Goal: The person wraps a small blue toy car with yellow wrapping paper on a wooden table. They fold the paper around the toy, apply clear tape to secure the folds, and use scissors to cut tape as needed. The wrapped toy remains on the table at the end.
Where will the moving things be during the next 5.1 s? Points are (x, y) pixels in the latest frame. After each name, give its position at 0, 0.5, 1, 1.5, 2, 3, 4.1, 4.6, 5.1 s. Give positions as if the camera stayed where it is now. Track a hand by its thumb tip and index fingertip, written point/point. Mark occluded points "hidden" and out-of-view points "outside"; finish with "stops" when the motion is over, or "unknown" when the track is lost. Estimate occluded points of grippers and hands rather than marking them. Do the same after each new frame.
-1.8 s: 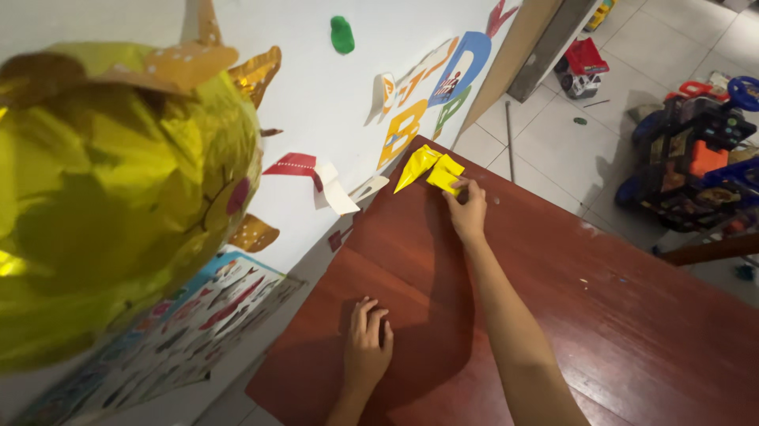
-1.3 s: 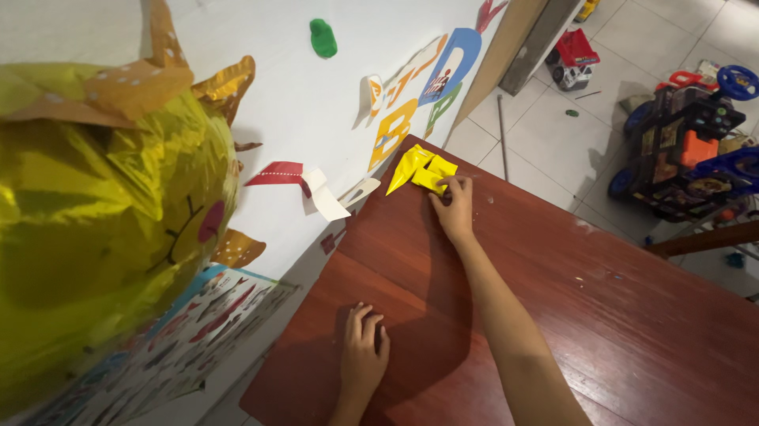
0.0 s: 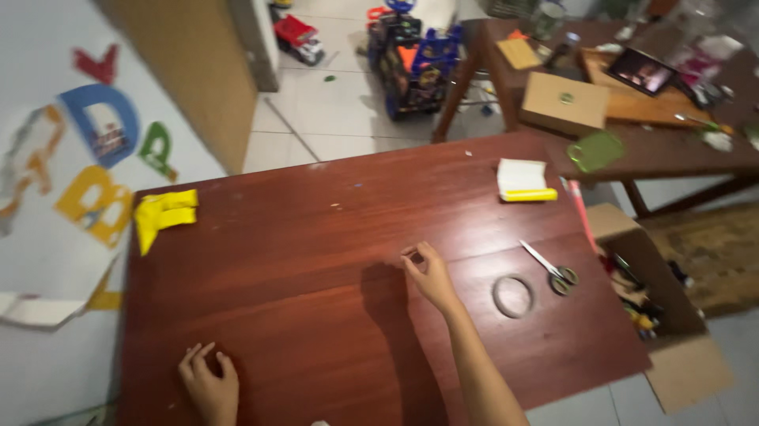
blue toy car: hidden hidden hidden hidden hidden hidden (622, 362) (439, 327) (408, 315)
left hand: (218, 352)/(210, 347) (328, 317)/(327, 308) (392, 290)/(391, 283) (404, 295)/(403, 289) (431, 291)/(425, 285) (461, 302)/(456, 300) (432, 323)/(434, 321) (397, 330)/(401, 322) (392, 330)/(397, 305)
right hand: (405, 257)/(406, 253) (455, 260)/(457, 256) (515, 278)/(519, 272) (639, 324)/(642, 326) (606, 337)/(606, 325) (616, 393)/(637, 399) (620, 359)/(603, 346) (430, 326)/(430, 321) (405, 312)/(412, 302)

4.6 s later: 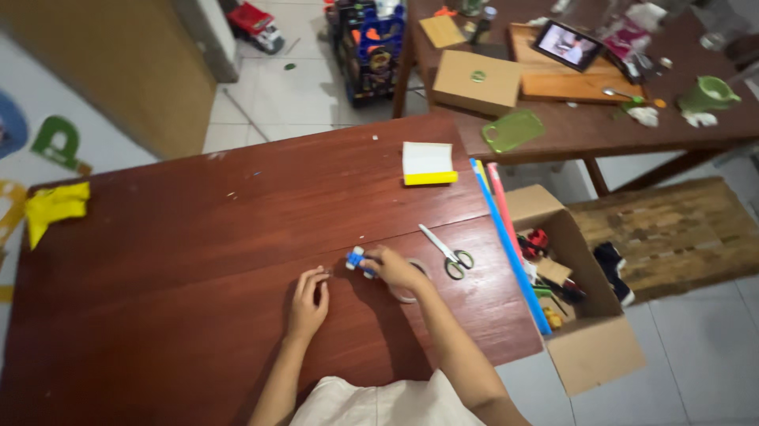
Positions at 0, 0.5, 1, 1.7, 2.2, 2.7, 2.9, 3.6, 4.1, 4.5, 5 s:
blue toy car: (361, 262) (332, 263) (326, 257) (315, 249) (315, 249) (315, 249) (315, 249) (317, 253) (289, 242) (285, 222) (300, 213)
yellow wrapping paper sheet with white back: (428, 163) (428, 163) (428, 163) (386, 123) (329, 151) (269, 231) (277, 226) (270, 226) (268, 223) (271, 222) (272, 218)
left hand: (325, 281)/(326, 273) (323, 283)/(317, 259) (318, 276)/(312, 255) (304, 271)/(294, 255) (291, 261)/(287, 250) (299, 255)/(294, 236) (306, 256)/(302, 236) (309, 258)/(303, 235) (308, 258)/(301, 241) (308, 259)/(303, 243) (282, 252)/(274, 236)
right hand: (362, 264)/(362, 259) (338, 261)/(342, 249) (340, 239)/(351, 223) (401, 149)/(390, 128) (356, 171)/(353, 164) (328, 230)/(316, 228) (336, 226)/(322, 225) (327, 267)/(315, 243) (294, 252)/(295, 240) (277, 225)/(292, 218) (291, 216)/(313, 216)

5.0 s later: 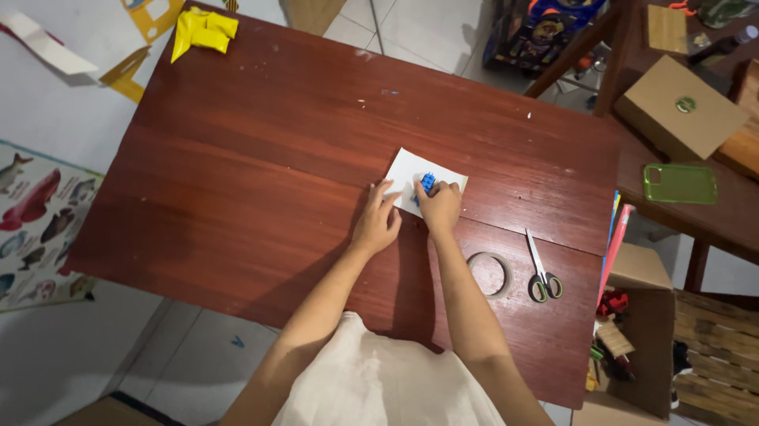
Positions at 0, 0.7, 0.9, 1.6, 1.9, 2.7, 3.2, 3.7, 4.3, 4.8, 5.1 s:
blue toy car: (426, 187) (423, 186) (423, 185) (424, 185) (422, 186) (427, 192) (429, 208) (422, 208) (427, 211) stops
yellow wrapping paper sheet with white back: (425, 183) (423, 182) (422, 182) (426, 181) (430, 184) (424, 188) (426, 207) stops
left hand: (395, 211)/(400, 194) (387, 202)/(390, 182) (386, 201)/(390, 181) (393, 207)/(400, 185) (407, 211)/(415, 187) (390, 193)/(393, 178) (401, 231)/(400, 198) (392, 235)/(405, 204) (403, 243)/(423, 210) (406, 239)/(421, 211) (407, 231)/(421, 209)
right hand: (416, 184)/(432, 198) (420, 196)/(431, 181) (425, 198)/(430, 180) (432, 203)/(435, 183) (434, 204)/(430, 186) (452, 207)/(462, 192) (444, 229)/(440, 211) (438, 230)/(430, 212) (432, 245)/(427, 213) (440, 252)/(427, 218) (436, 249)/(429, 219)

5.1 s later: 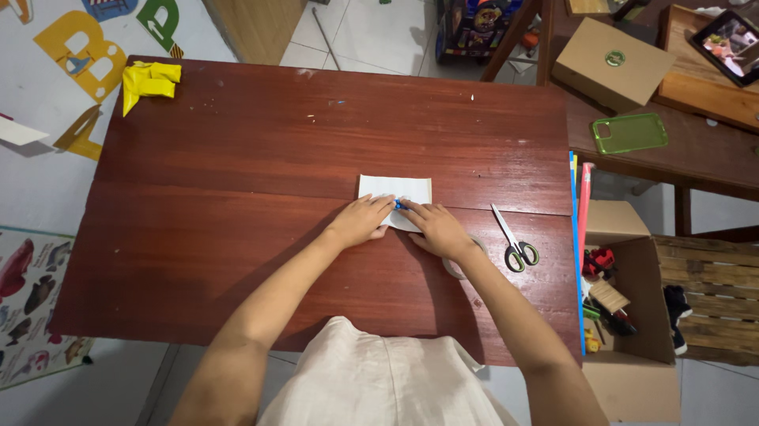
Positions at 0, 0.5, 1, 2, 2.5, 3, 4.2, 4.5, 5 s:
left hand: (383, 225)/(392, 202) (383, 217)/(389, 203) (381, 211)/(390, 199) (386, 208)/(386, 200) (392, 213)/(390, 203) (390, 207)/(388, 201) stops
right hand: (413, 236)/(401, 209) (410, 232)/(410, 225) (412, 213)/(411, 210) (412, 211)/(415, 210) (408, 207)/(410, 204) (404, 185)/(402, 164) (396, 193)/(399, 190) (406, 200)/(401, 195) (408, 213)/(403, 201)

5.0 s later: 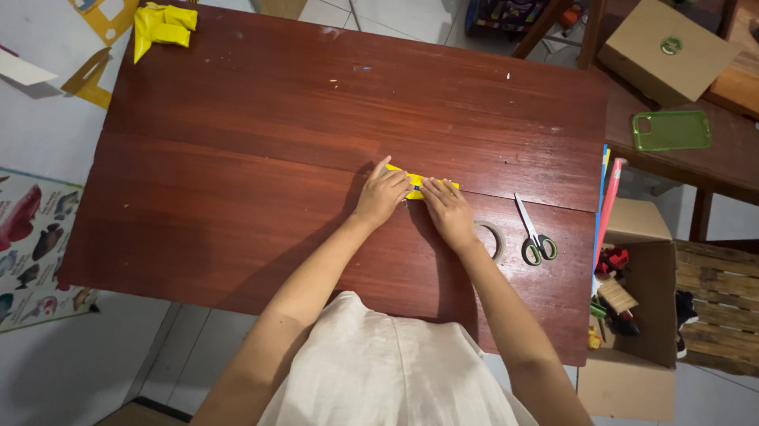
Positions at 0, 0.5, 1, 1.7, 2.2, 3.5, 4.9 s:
left hand: (410, 189)/(407, 185) (411, 188)/(407, 184) (385, 175)/(381, 156) (385, 182)/(375, 170) (391, 195)/(383, 205) (426, 191)/(420, 198) (425, 222)/(418, 187)
right hand: (426, 199)/(422, 186) (425, 198)/(422, 185) (421, 202)/(424, 178) (419, 194)/(432, 187) (414, 197)/(430, 197) (425, 204)/(427, 195) (465, 209)/(465, 205)

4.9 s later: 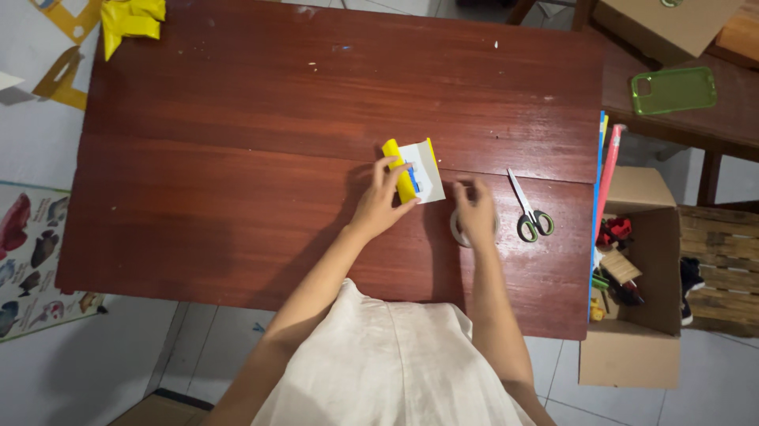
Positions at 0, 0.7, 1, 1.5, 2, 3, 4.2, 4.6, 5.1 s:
left hand: (417, 201)/(407, 166) (404, 199)/(399, 184) (397, 198)/(393, 185) (377, 175)/(382, 170) (402, 214)/(406, 208) (399, 192)/(399, 189) (398, 188)/(396, 184) stops
right hand: (458, 185)/(458, 181) (495, 209)/(496, 204) (443, 191)/(449, 176) (408, 175)/(425, 151) (420, 171)/(413, 158) (408, 199)/(408, 177) (418, 194)/(409, 177) (423, 183)/(416, 175) (420, 188)/(418, 177)

